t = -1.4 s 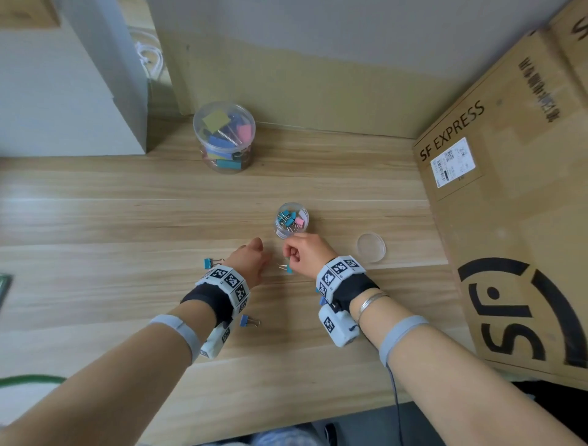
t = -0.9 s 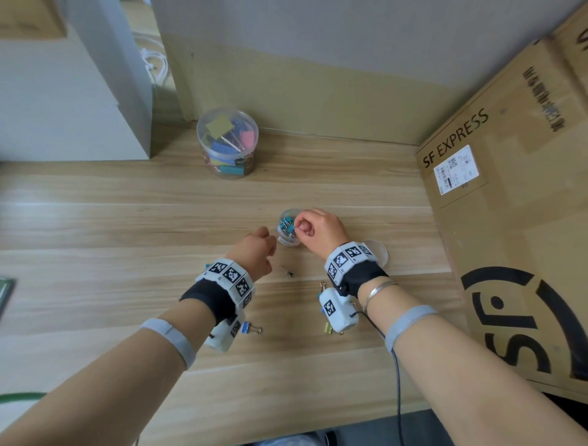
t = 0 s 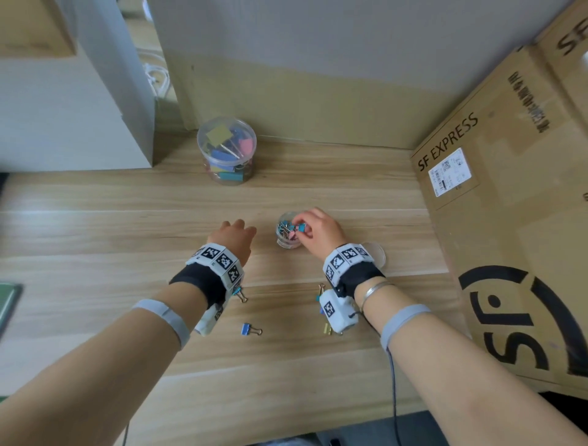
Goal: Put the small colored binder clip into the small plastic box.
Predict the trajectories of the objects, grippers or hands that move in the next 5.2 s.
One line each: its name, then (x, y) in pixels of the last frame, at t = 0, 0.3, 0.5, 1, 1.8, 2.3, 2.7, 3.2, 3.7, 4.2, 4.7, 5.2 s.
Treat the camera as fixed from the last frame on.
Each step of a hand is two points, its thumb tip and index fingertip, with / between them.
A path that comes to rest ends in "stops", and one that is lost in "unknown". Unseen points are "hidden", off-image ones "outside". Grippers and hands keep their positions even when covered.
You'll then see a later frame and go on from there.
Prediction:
teal binder clip: (239, 293) (249, 296) (256, 299) (272, 304) (281, 297) (286, 293) (286, 295) (286, 295) (286, 295) (286, 295) (287, 283) (292, 285)
yellow binder clip: (328, 328) (328, 328) (328, 328) (328, 328) (328, 328) (328, 328) (328, 328) (328, 328) (328, 328) (328, 328) (313, 283) (312, 246)
teal binder clip: (320, 294) (320, 294) (320, 294) (320, 294) (289, 288) (289, 281) (290, 276) (291, 275) (294, 263) (294, 263) (289, 268) (284, 274)
blue binder clip: hidden (328, 307) (328, 307) (325, 310) (294, 290) (295, 283) (296, 280) (299, 279) (307, 269) (295, 227) hidden hidden
pink binder clip: hidden (340, 316) (340, 316) (335, 317) (298, 296) (300, 285) hidden hidden hidden hidden hidden hidden
left hand: (244, 243)/(248, 236) (260, 282)/(245, 256) (260, 296)/(255, 269) (251, 330)/(278, 290) (278, 295)/(286, 274) (281, 291)/(282, 272) (292, 244)/(298, 234) (295, 233)/(297, 216) (284, 272)/(286, 258) (293, 290)/(298, 252) (283, 286)/(293, 268) (288, 290)/(289, 271)
right hand: (295, 233)/(292, 224) (314, 269)/(321, 256) (320, 313)/(327, 278) (334, 337)/(326, 291) (294, 303)/(288, 275) (295, 292)/(291, 275) (299, 284)/(294, 271) (303, 283)/(294, 271) (315, 270)/(305, 268) (295, 231)/(288, 226) (307, 298)/(303, 272) (307, 249)/(304, 243)

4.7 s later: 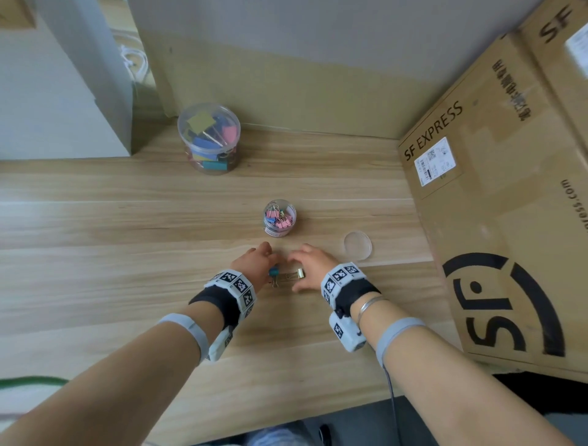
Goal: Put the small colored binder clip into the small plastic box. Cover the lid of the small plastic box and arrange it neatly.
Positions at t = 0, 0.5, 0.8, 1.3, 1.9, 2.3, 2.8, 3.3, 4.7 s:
small clear plastic box: (279, 218) (279, 218) (279, 218) (279, 218) (279, 218) (279, 218) (282, 216) (279, 226) (274, 145)
small round clear lid: (356, 246) (356, 246) (356, 246) (356, 246) (356, 246) (351, 245) (346, 244) (291, 221) (275, 143)
teal binder clip: (274, 273) (278, 275) (278, 275) (279, 278) (281, 215) hidden hidden hidden hidden
yellow binder clip: (300, 273) (298, 235) hidden hidden hidden hidden hidden hidden hidden
teal binder clip: (275, 259) (270, 265) (267, 268) (273, 249) (281, 225) (286, 210) hidden hidden hidden
left hand: (269, 277)/(279, 258) (275, 281)/(275, 262) (262, 274)/(267, 254) (258, 271)/(260, 259) (266, 239)/(269, 236) (286, 213)/(290, 202) (281, 242)/(270, 196) (286, 245)/(274, 210) (263, 166)/(259, 147)
right hand: (294, 288)/(289, 263) (293, 239)/(290, 233) (282, 232)/(283, 227) (287, 277)/(280, 271) (287, 217)/(288, 209) (330, 227)/(327, 222) (341, 262)/(347, 231) (285, 240)/(287, 194) (271, 164)/(280, 142)

